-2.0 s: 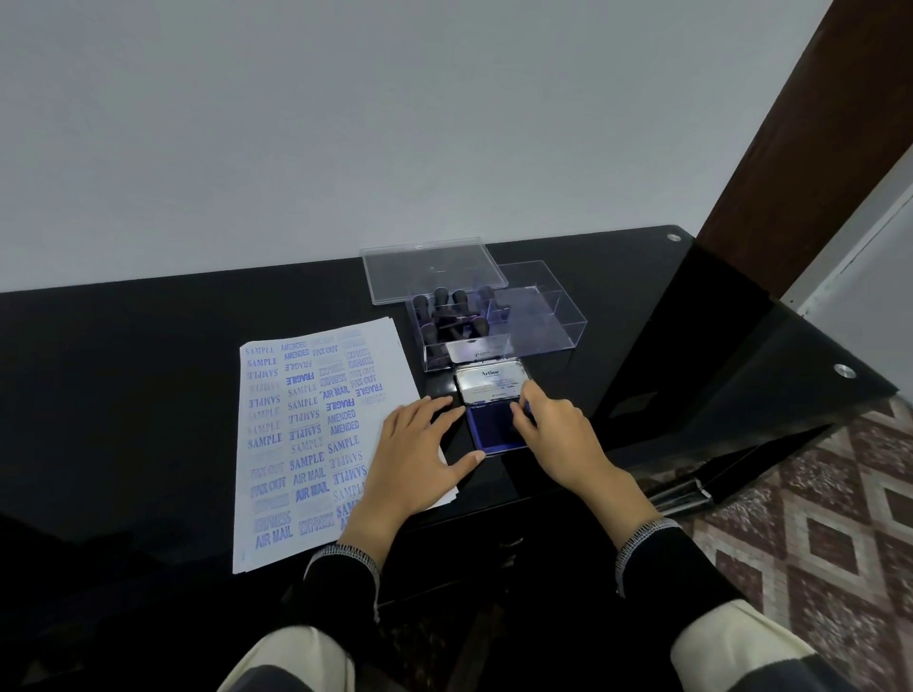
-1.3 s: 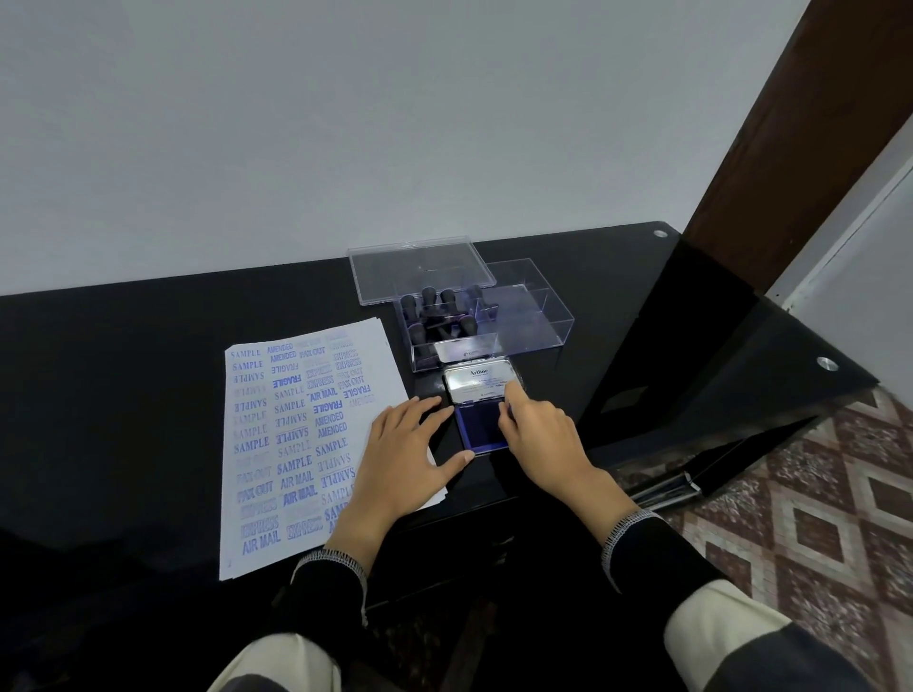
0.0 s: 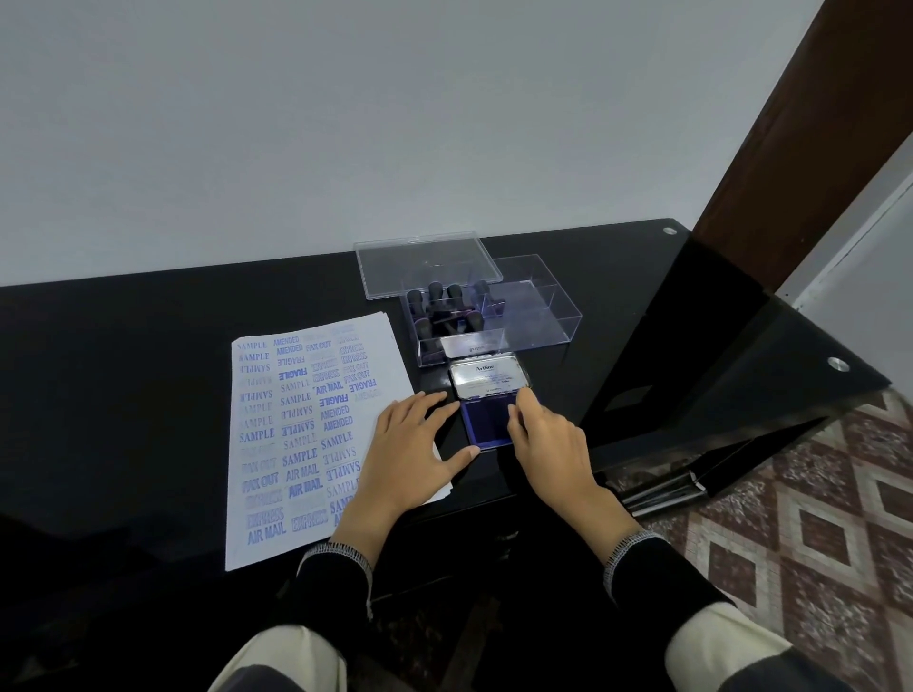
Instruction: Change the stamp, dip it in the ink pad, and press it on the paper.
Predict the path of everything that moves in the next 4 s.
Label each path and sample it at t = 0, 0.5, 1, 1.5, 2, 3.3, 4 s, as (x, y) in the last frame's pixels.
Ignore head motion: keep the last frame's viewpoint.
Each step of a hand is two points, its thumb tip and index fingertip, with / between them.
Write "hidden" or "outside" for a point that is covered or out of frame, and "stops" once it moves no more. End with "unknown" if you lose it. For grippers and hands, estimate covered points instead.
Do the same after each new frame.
rubber stamp with blue handle: (518, 414) (507, 395) (523, 420) (512, 395) (516, 397) (367, 384) (366, 384)
left hand: (476, 443)/(458, 396) (474, 445)/(457, 397) (477, 444)/(457, 397) (475, 443)/(456, 396) (350, 391)/(358, 373) (322, 409)/(313, 384) (322, 408)/(320, 389)
right hand: (513, 411)/(523, 419) (506, 396)/(514, 402) (512, 414)/(526, 424) (508, 395)/(518, 402) (509, 394)/(520, 405) (353, 382)/(363, 384) (356, 380)/(367, 384)

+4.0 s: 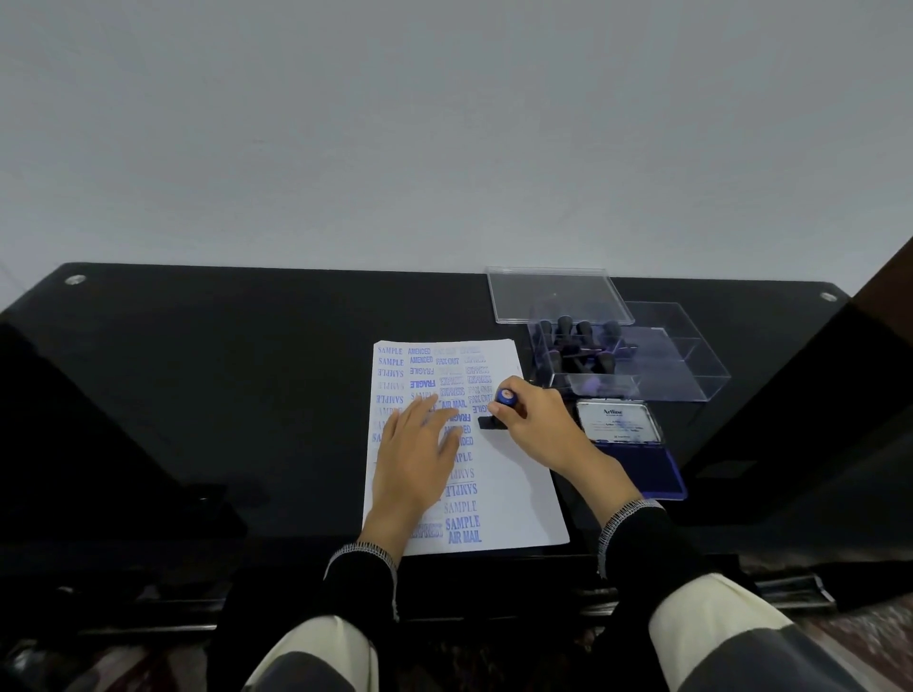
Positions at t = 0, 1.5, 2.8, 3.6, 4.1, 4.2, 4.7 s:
rubber stamp with blue handle: (501, 407) (493, 411) (538, 396) (543, 409) (606, 413) (638, 420) (688, 441)
left hand: (454, 421)/(451, 401) (454, 422)/(452, 404) (455, 423)/(452, 404) (457, 424)/(452, 405) (464, 422)/(466, 416) (495, 434)/(502, 429) (602, 485)/(582, 442)
right hand: (492, 401)/(502, 406) (482, 406)/(492, 406) (539, 386)/(536, 392) (545, 401)/(540, 405) (593, 402)/(587, 410) (635, 403)/(628, 415) (673, 424)/(676, 445)

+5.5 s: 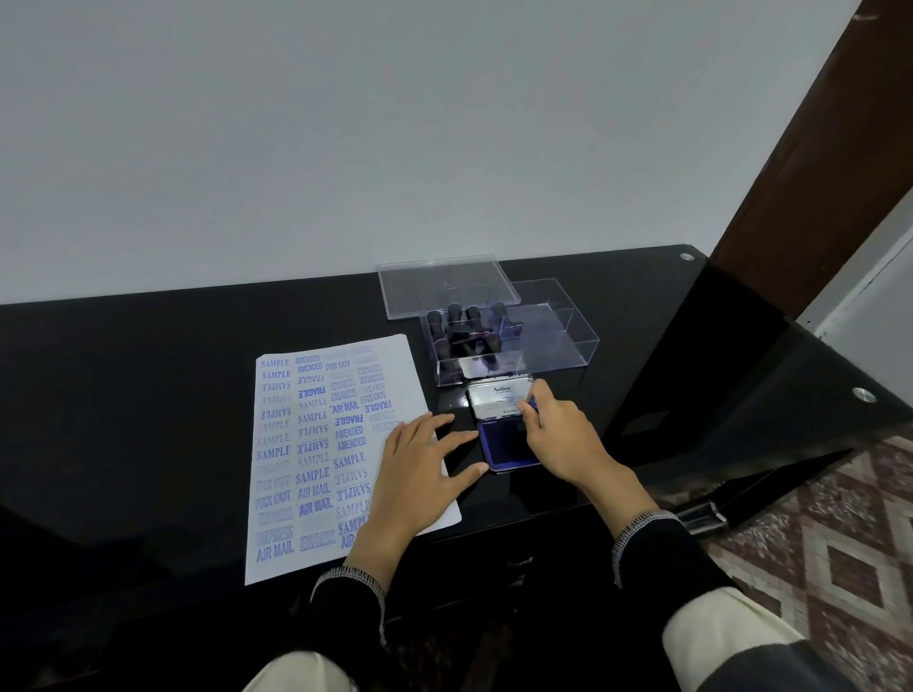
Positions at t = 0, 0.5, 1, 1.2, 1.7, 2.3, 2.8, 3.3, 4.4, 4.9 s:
rubber stamp with blue handle: (531, 405) (529, 405) (526, 409) (524, 408) (520, 401) (534, 424) (525, 404) stops
right hand: (522, 402)/(533, 410) (521, 404)/(531, 409) (520, 406)/(528, 410) (520, 403)/(527, 407) (516, 395)/(526, 402) (527, 418)/(538, 429) (521, 399)/(529, 405) stops

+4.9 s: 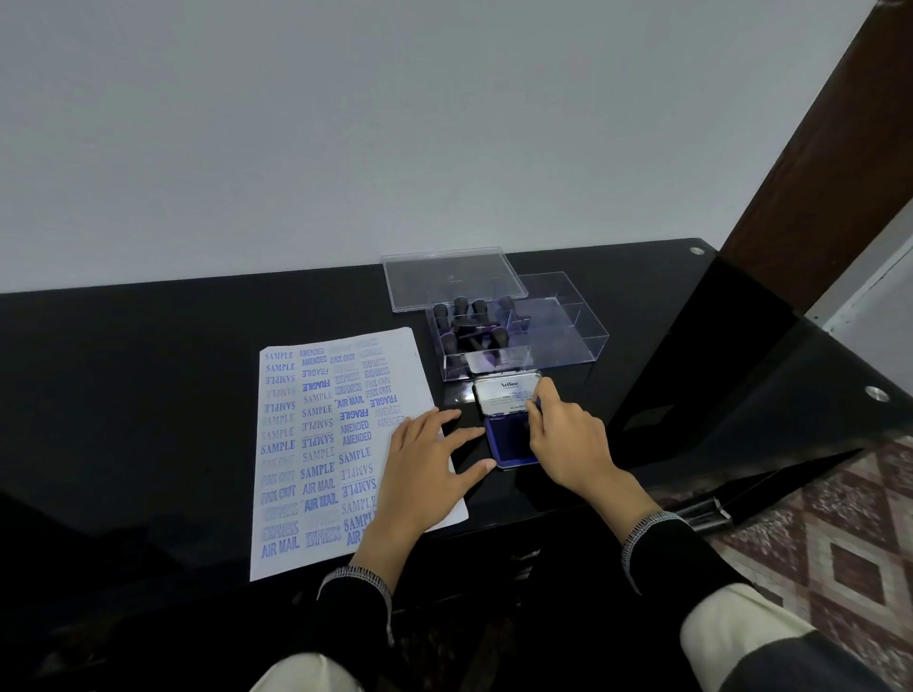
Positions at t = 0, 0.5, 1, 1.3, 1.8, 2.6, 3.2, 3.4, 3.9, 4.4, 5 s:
rubber stamp with blue handle: (536, 405) (543, 418) (539, 408) (530, 394) (540, 411) (540, 408) (540, 405) (539, 405) (418, 408) (396, 411) (393, 415)
left hand: (491, 455)/(483, 421) (490, 454)/(482, 422) (491, 455)/(483, 421) (492, 454)/(483, 421) (426, 418)/(443, 407) (343, 430)/(315, 403) (342, 431)/(315, 401) (342, 431)/(316, 407) (348, 438)/(356, 430) (355, 438)/(368, 425) (356, 438)/(370, 424)
right hand: (531, 402)/(539, 407) (537, 413)/(541, 425) (533, 404)/(538, 412) (525, 392)/(533, 399) (534, 408)/(541, 416) (534, 407)/(541, 413) (533, 405)/(540, 409) (532, 404)/(540, 410) (409, 391)/(418, 407) (380, 403)/(395, 407) (378, 407)/(394, 406)

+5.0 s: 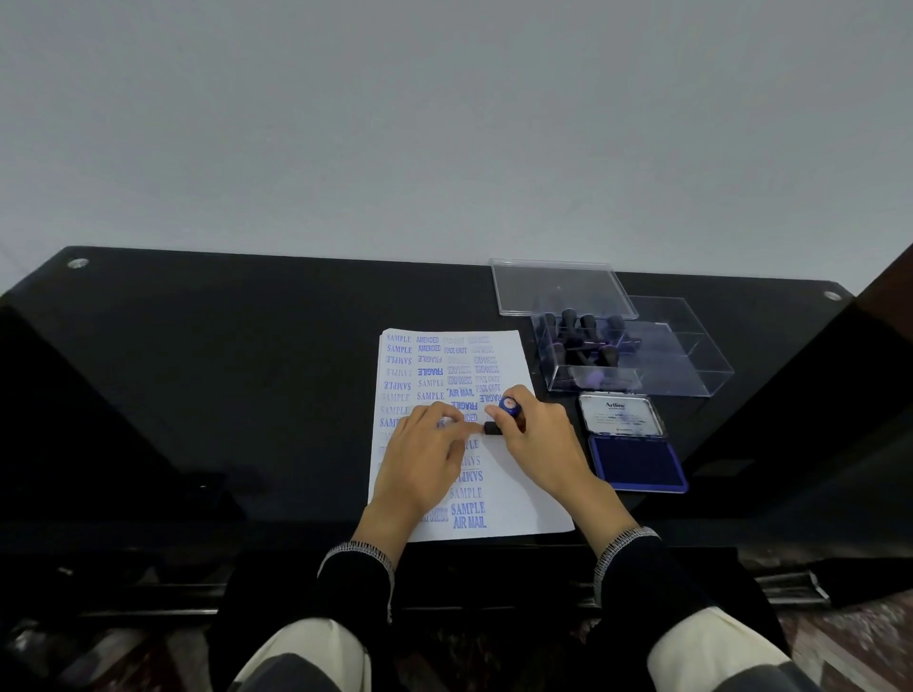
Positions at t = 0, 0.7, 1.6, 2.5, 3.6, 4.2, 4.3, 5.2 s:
left hand: (464, 431)/(476, 420) (462, 429)/(470, 418) (463, 427)/(453, 403) (443, 413)/(366, 386) (442, 417)/(384, 400) stops

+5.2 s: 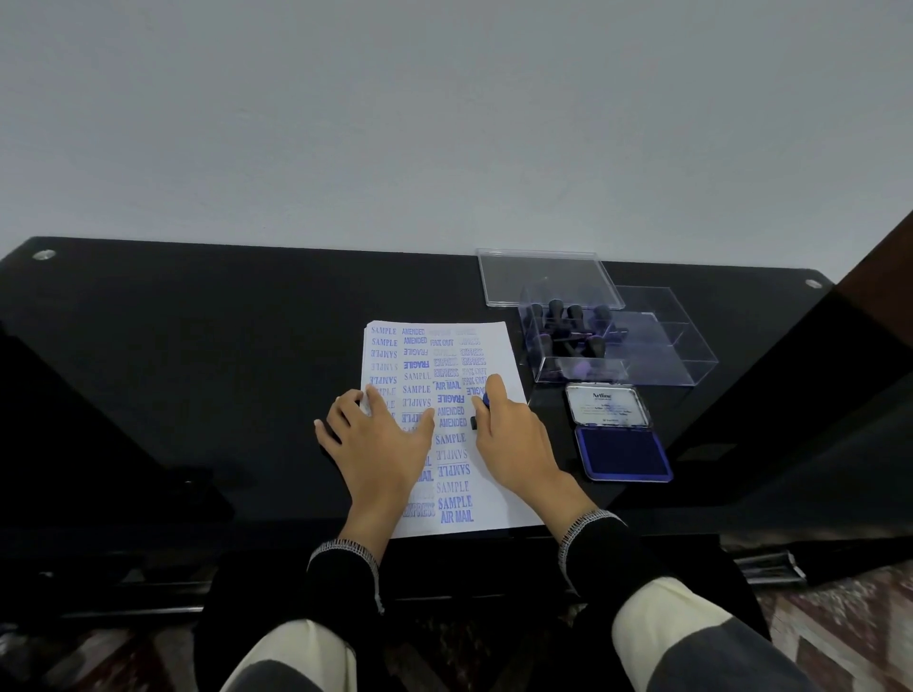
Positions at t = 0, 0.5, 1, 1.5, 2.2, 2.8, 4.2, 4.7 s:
rubber stamp with blue handle: (484, 407) (483, 403) (484, 404) (485, 406) (487, 409) (557, 387) (660, 359) (665, 301)
left hand: (428, 409)/(368, 392) (429, 409)/(367, 392) (428, 409)/(368, 392) (429, 408)/(367, 390) (429, 407)/(367, 389) (429, 410)/(367, 391) (530, 404)/(510, 375) (526, 407)/(511, 379)
right hand: (475, 398)/(485, 402) (475, 392)/(484, 396) (477, 392)/(486, 394) (478, 398)/(487, 399) (477, 401)/(490, 409) (559, 376)/(556, 392) (654, 348)/(656, 356) (663, 295)/(669, 291)

